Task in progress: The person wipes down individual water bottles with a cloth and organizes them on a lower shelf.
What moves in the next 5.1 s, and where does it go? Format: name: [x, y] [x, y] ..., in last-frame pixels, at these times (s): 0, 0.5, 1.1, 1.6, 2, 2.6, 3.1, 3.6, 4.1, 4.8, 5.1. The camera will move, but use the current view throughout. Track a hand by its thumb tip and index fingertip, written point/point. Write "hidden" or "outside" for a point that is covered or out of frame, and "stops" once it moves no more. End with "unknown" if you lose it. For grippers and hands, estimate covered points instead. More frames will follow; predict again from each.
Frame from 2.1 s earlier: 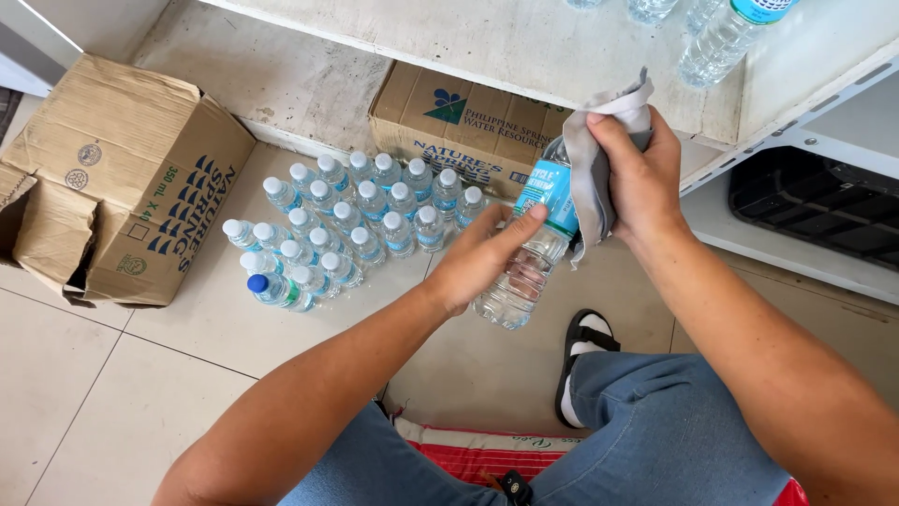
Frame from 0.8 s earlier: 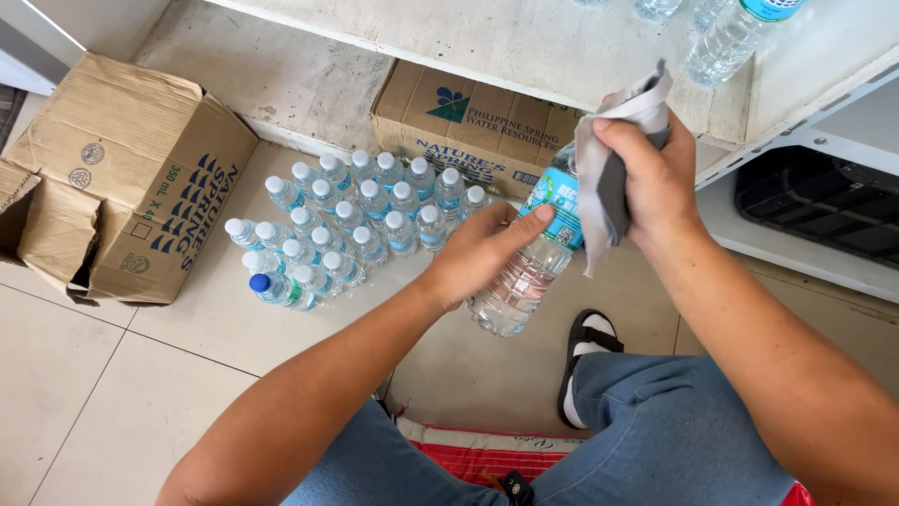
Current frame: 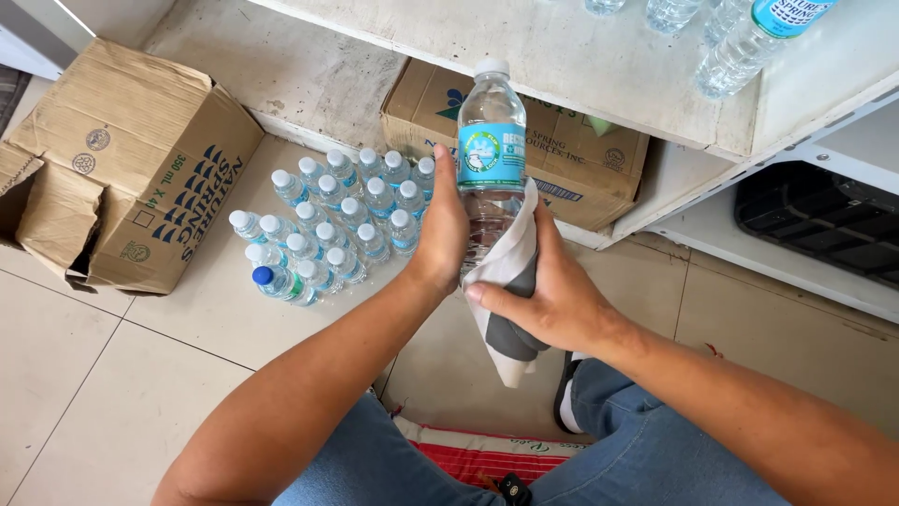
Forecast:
clear water bottle with blue label: [493, 183] [547, 252] [541, 207] [528, 197] [563, 245] [515, 205] [517, 199] [550, 235] [516, 193] [547, 226] [539, 247]
grey and white cloth: [508, 288] [621, 188] [564, 221] [543, 229] [630, 172] [537, 239] [534, 228] [619, 167] [528, 246] [605, 177] [607, 179]
left hand: [437, 149]/[511, 168] [561, 211]/[543, 253] [513, 178]/[544, 220] [489, 167]/[522, 193] [554, 207]/[578, 233] [483, 167]/[539, 180] [495, 172]/[498, 164] [531, 194]/[564, 232] [482, 176]/[526, 204] [553, 233]/[519, 230] [527, 189]/[567, 231]
right hand: [474, 293]/[514, 187] [625, 146]/[632, 136] [571, 176]/[590, 137] [519, 209]/[546, 149] [634, 130]/[625, 123] [525, 210]/[572, 140] [514, 204]/[548, 142] [619, 127]/[623, 116] [503, 235]/[565, 150] [603, 136]/[608, 127] [609, 133]/[609, 127]

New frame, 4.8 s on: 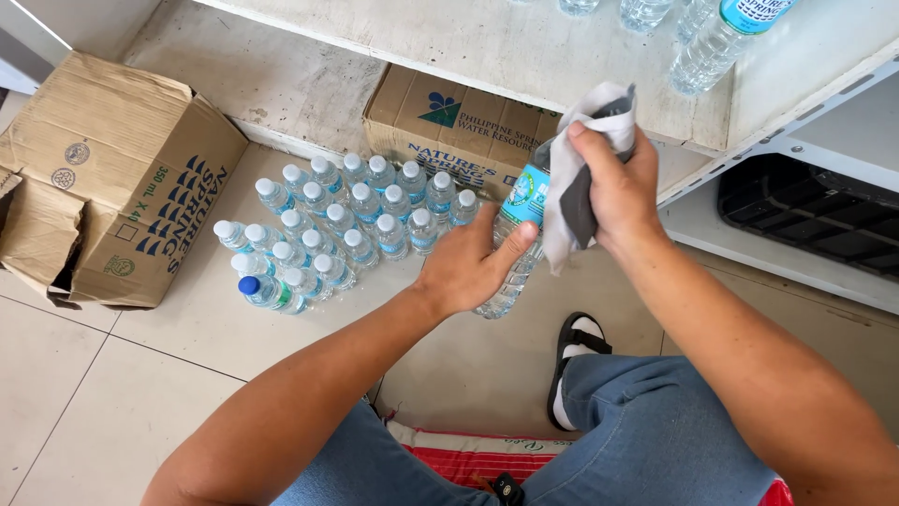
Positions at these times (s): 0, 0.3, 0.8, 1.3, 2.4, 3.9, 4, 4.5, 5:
clear water bottle with blue label: [527, 222] [519, 243] [497, 211] [503, 204] [448, 189] [462, 189] [460, 188] [514, 237] [534, 243]
grey and white cloth: [580, 171] [582, 173] [518, 231] [522, 225] [481, 285] [479, 283] [479, 273] [562, 190] [595, 171]
left hand: [532, 229]/[500, 228] [504, 187]/[546, 227] [465, 182]/[505, 191] [471, 172]/[502, 192] [402, 148]/[459, 165] [414, 153]/[481, 171] [413, 151]/[478, 162] [504, 203]/[505, 232] [512, 202]/[554, 264]
right hand: [576, 132]/[581, 123] [581, 128]/[581, 122] [504, 202]/[535, 149] [506, 187]/[512, 156] [451, 285]/[489, 188] [451, 301]/[499, 187] [451, 291]/[496, 184] [546, 149]/[549, 132] [593, 129]/[595, 117]

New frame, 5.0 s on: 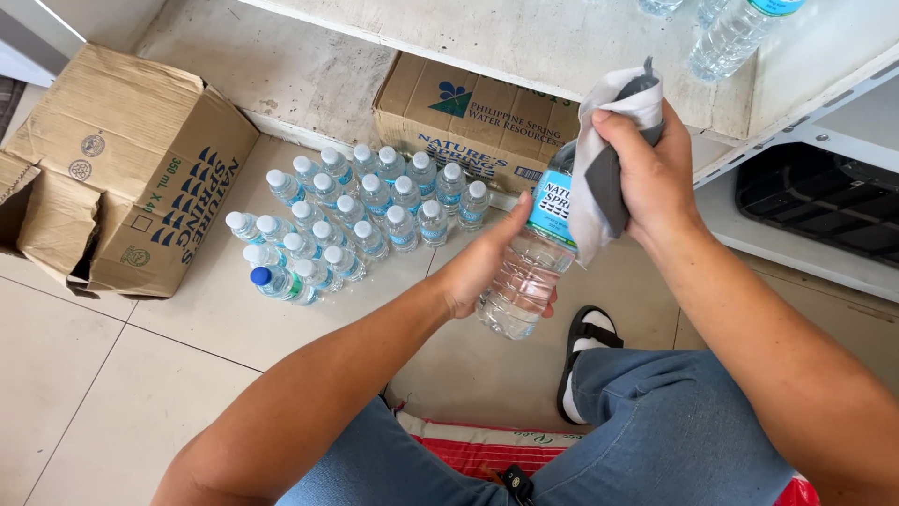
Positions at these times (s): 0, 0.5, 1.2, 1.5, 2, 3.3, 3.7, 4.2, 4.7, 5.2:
clear water bottle with blue label: [542, 236] [481, 182] [545, 216] [544, 228] [478, 166] [526, 220] [486, 185] [539, 237] [525, 222] [482, 191]
grey and white cloth: [605, 162] [497, 261] [605, 156] [600, 158] [492, 264] [553, 200] [505, 263] [596, 178] [558, 204] [502, 268]
left hand: [519, 194]/[563, 257] [434, 151]/[510, 166] [544, 215]/[536, 207] [519, 197]/[567, 245] [430, 146]/[504, 163] [495, 185]/[537, 236] [450, 159]/[492, 182] [564, 262]/[521, 222] [509, 190]/[546, 226] [447, 167]/[490, 184]
right hand: [603, 117]/[605, 105] [469, 272]/[519, 168] [601, 103]/[606, 97] [603, 101]/[598, 97] [463, 268]/[517, 157] [549, 168]/[568, 125] [474, 250]/[514, 152] [592, 126]/[588, 123] [567, 155]/[578, 122] [468, 235]/[501, 164]

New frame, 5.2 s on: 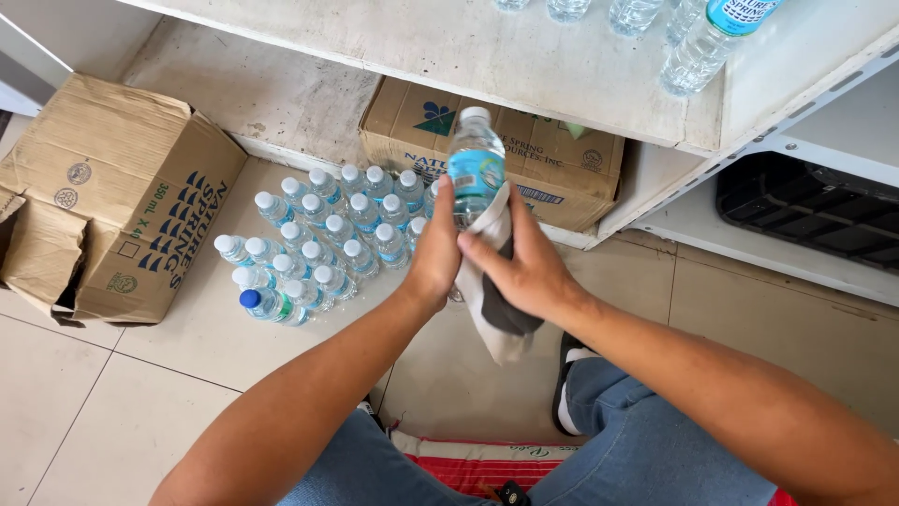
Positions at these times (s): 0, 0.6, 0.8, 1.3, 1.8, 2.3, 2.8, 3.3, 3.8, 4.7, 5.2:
clear water bottle with blue label: [475, 204] [533, 261] [527, 260] [474, 208] [522, 258] [535, 257] [478, 198] [545, 239] [514, 223] [524, 239] [528, 266]
grey and white cloth: [496, 278] [592, 192] [577, 197] [497, 302] [577, 199] [586, 189] [490, 289] [599, 180] [535, 214] [569, 221] [595, 204]
left hand: [441, 181]/[483, 197] [514, 209]/[550, 233] [517, 220]/[550, 271] [437, 173]/[490, 194] [527, 241]/[534, 260] [497, 213]/[559, 263] [433, 176]/[501, 191] [521, 221]/[535, 239] [482, 198]/[535, 230] [537, 239]/[503, 242] [508, 214]/[548, 286]
right hand: [462, 247]/[492, 177] [582, 142]/[578, 138] [580, 147]/[575, 142] [466, 285]/[494, 195] [569, 152]/[569, 131] [594, 135]/[593, 128] [461, 299]/[512, 187] [594, 124]/[600, 114] [526, 185]/[566, 125] [555, 159]/[560, 146] [582, 145]/[583, 141]

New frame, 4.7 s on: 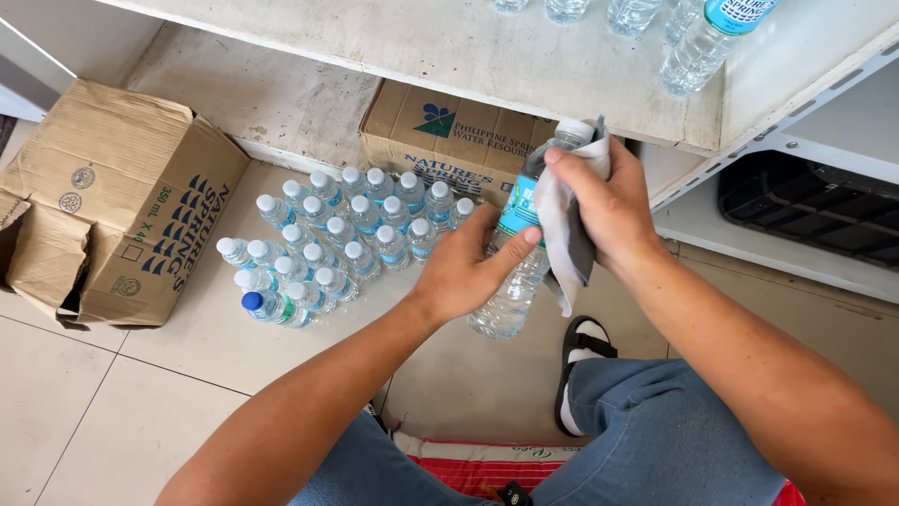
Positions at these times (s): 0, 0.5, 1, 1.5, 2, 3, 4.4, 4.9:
clear water bottle with blue label: [524, 236] [528, 263] [492, 199] [515, 208] [532, 254] [511, 214] [479, 204] [533, 246]
grey and white cloth: [569, 218] [595, 201] [507, 262] [537, 236] [608, 186] [532, 244] [474, 275] [603, 168]
left hand: [537, 236]/[503, 239] [508, 211]/[548, 283] [447, 187]/[507, 192] [482, 199]/[500, 217] [509, 198]/[556, 241] [491, 191]/[496, 229] [417, 172]/[506, 195] [553, 296]/[521, 226]
right hand: [555, 156]/[560, 143] [581, 141]/[583, 137] [485, 255]/[540, 159] [514, 189]/[532, 138] [602, 135]/[604, 120] [515, 192]/[523, 168] [464, 299]/[448, 222] [618, 113]/[604, 107]

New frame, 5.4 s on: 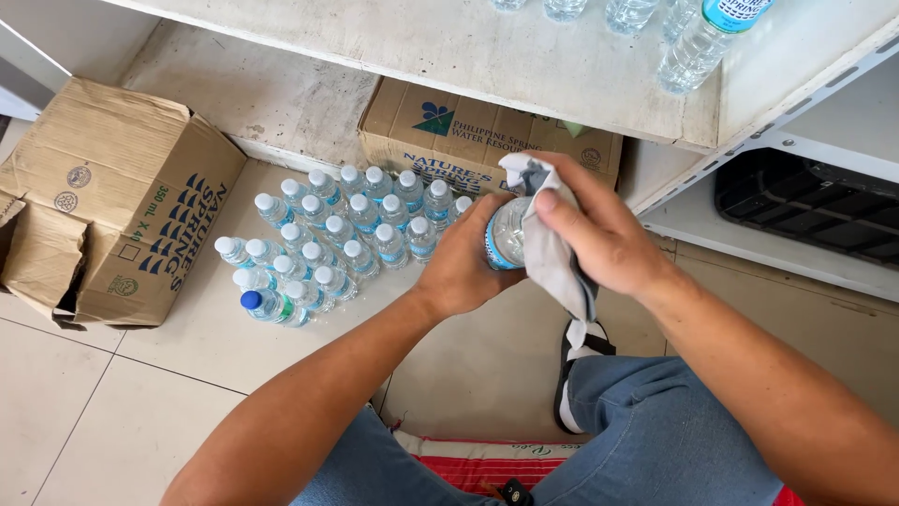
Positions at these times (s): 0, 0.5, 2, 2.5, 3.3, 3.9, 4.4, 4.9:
clear water bottle with blue label: [508, 236] [501, 232] [473, 202] [460, 201] [468, 217] [472, 219] [466, 214] [476, 221]
grey and white cloth: [553, 246] [544, 248] [554, 212] [500, 257] [511, 257] [541, 261] [507, 255] [535, 265]
left hand: [531, 275]/[518, 199] [524, 268]/[507, 195] [460, 156]/[489, 175] [442, 161]/[484, 175] [456, 181]/[494, 190] [451, 179]/[489, 190] [456, 180]/[502, 192] [458, 180]/[499, 191]
right hand: [546, 192]/[515, 168] [528, 208]/[514, 179] [585, 142]/[547, 152] [495, 231]/[489, 179] [495, 223]/[500, 188] [507, 240]/[504, 187] [507, 204]/[501, 172] [502, 261]/[489, 197]

